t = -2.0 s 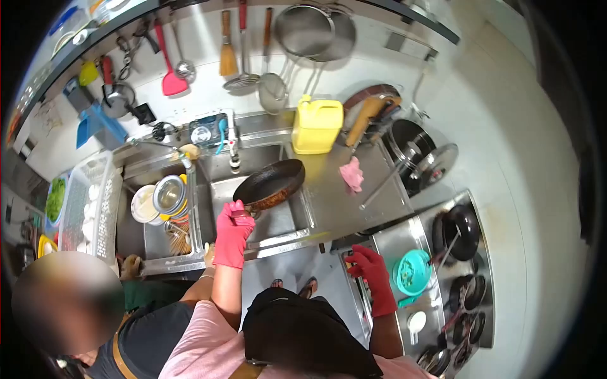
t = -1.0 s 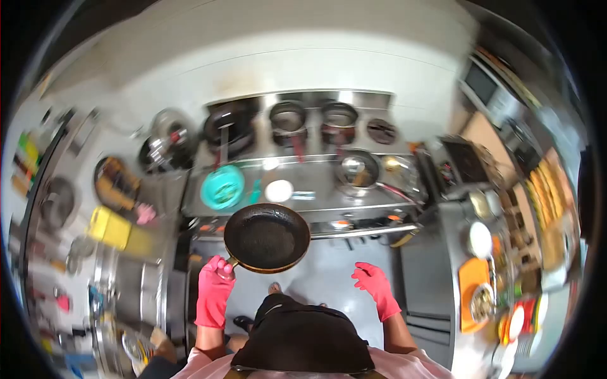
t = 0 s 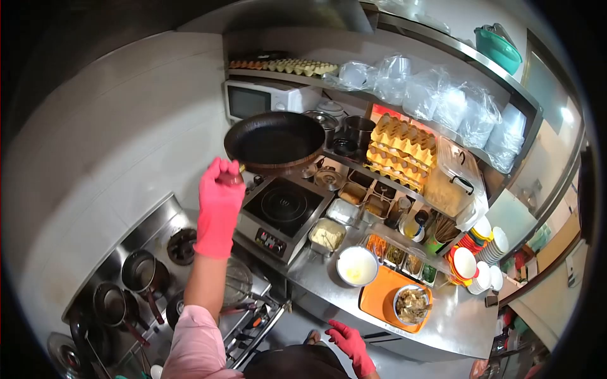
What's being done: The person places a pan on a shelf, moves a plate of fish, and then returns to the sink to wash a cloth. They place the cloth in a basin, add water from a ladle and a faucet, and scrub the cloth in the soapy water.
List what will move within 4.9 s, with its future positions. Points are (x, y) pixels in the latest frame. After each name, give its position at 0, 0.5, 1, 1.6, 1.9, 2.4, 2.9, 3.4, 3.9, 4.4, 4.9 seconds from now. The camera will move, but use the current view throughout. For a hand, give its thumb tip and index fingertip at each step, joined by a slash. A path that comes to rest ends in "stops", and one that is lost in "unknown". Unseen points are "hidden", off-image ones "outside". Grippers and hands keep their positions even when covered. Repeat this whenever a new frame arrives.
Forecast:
black frying pan: (274, 143) (310, 56) (313, 57) (305, 57) stops
dark saucepan with red handle: (177, 311) (177, 311) (177, 311) (177, 311) (177, 311) (177, 311) (177, 311) (189, 314) stops
small steel ladle: (187, 323) (187, 323) (187, 323) (187, 323) (187, 323) (187, 323) (187, 323) (187, 323) (185, 321) (188, 323) (202, 312)
wooden chopsticks: (195, 320) (195, 320) (195, 320) (195, 320) (195, 320) (195, 320) (195, 320) (195, 320) (195, 320) (195, 319) (208, 309)
left hand: (218, 160)/(220, 168) (276, 40)/(280, 39) (285, 41)/(287, 40) (291, 84)/(293, 84) (261, 225)/(266, 231) (236, 342)/(236, 346) (230, 349)/(230, 348) (234, 342)/(229, 341) (203, 352)/(184, 352) (201, 354)/(182, 353) (227, 335)/(220, 333)
right hand: (333, 333)/(332, 323) (359, 264)/(350, 256) (385, 232)/(377, 229) (354, 238)/(347, 234) (310, 264)/(305, 263) (241, 335)/(235, 333) (251, 324)/(243, 319) (245, 308)/(244, 301) (238, 325)/(240, 323) (239, 322)/(243, 321) (234, 333)/(237, 333)

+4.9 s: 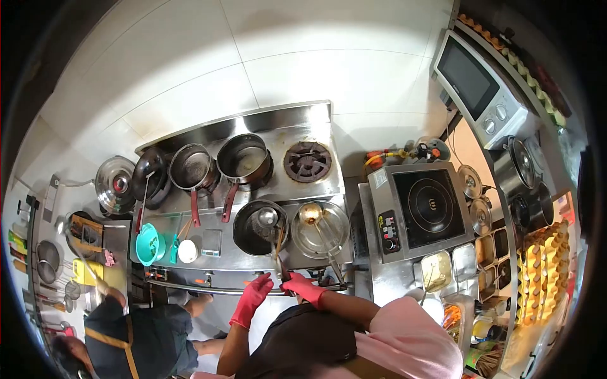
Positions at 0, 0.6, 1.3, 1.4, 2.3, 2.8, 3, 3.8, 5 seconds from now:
left hand: (272, 284)/(269, 275) (276, 303)/(272, 295) (260, 323)/(259, 323) (261, 325)/(261, 325) (294, 334)/(290, 334) (379, 359)/(382, 354) (399, 368)/(407, 361) outside outside
right hand: (280, 285)/(283, 284) (295, 295)/(298, 290) (341, 314)/(346, 308) (348, 321)/(351, 318) (364, 373)/(361, 371) outside outside outside outside

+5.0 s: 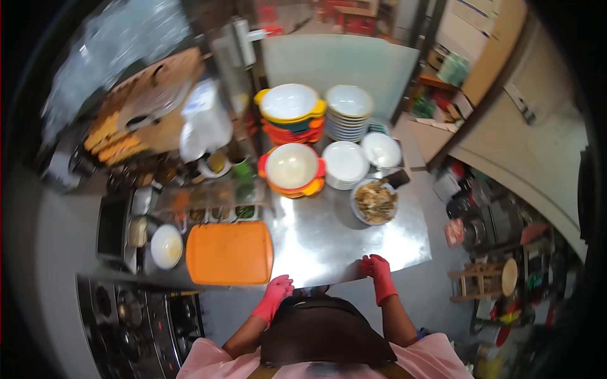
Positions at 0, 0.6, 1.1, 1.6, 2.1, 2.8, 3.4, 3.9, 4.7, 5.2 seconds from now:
left hand: (287, 282)/(287, 276) (260, 309)/(259, 304) outside/(290, 378) outside outside outside outside outside outside outside
right hand: (371, 258)/(369, 255) (337, 277)/(337, 273) (277, 280)/(279, 284) (216, 349)/(221, 347) (204, 371)/(207, 369) outside outside outside outside outside

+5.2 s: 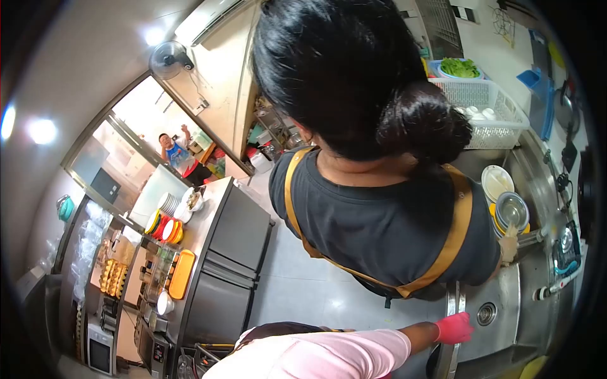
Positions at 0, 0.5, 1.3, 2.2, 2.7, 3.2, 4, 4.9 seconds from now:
left hand: (466, 338)/(462, 334) (460, 338)/(461, 334) (465, 335)/(466, 329) (455, 333)/(459, 327) (466, 338)/(469, 329) (466, 341)/(467, 333) (464, 342)/(463, 337) (400, 362)/(419, 343)
right hand: (402, 325)/(400, 325) (396, 341)/(393, 341) (399, 371)/(399, 367) outside outside outside outside outside

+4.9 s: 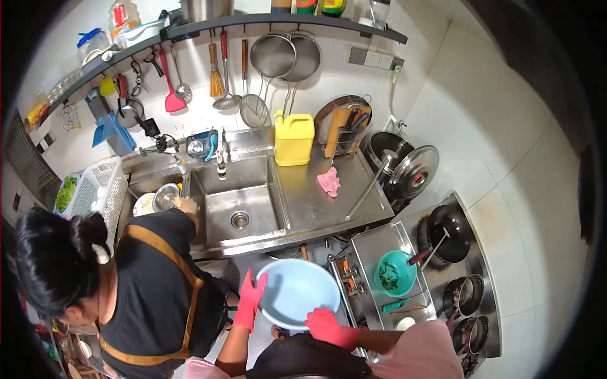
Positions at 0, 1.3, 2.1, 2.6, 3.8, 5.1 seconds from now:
light blue plastic basin: (298, 294) (291, 201) (312, 185) (312, 184) (262, 151) (263, 149)
pink cloth: (329, 181) (339, 178) (307, 183) stops
left hand: (262, 277)/(247, 269) (263, 209)/(259, 206) (290, 195)/(285, 195) (294, 201)/(294, 205) (233, 155)/(233, 162) (234, 148)/(233, 155)
right hand: (313, 329)/(311, 327) (351, 158)/(352, 160) (367, 174)/(367, 178) (360, 186)/(359, 187) (268, 114)/(268, 116) (270, 112)/(271, 111)

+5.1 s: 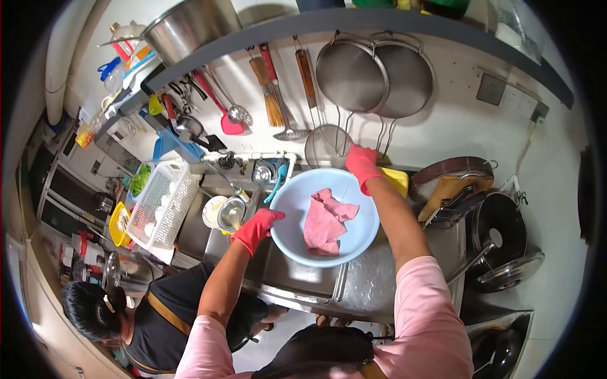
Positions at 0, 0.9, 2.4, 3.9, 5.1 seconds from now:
light blue plastic basin: (324, 217) (361, 266) (382, 265) (372, 266) (378, 265)
long-handled steel ladle: (474, 260) (461, 276) (494, 268) (364, 339) (441, 320)
left hand: (284, 214)/(285, 217) (326, 268)/(323, 267) (351, 275)/(348, 282) (353, 285)/(357, 290) (351, 285)/(356, 292)
right hand: (353, 155)/(355, 152) (427, 297)/(431, 302) (476, 294)/(475, 302) outside (396, 377)/(396, 378)

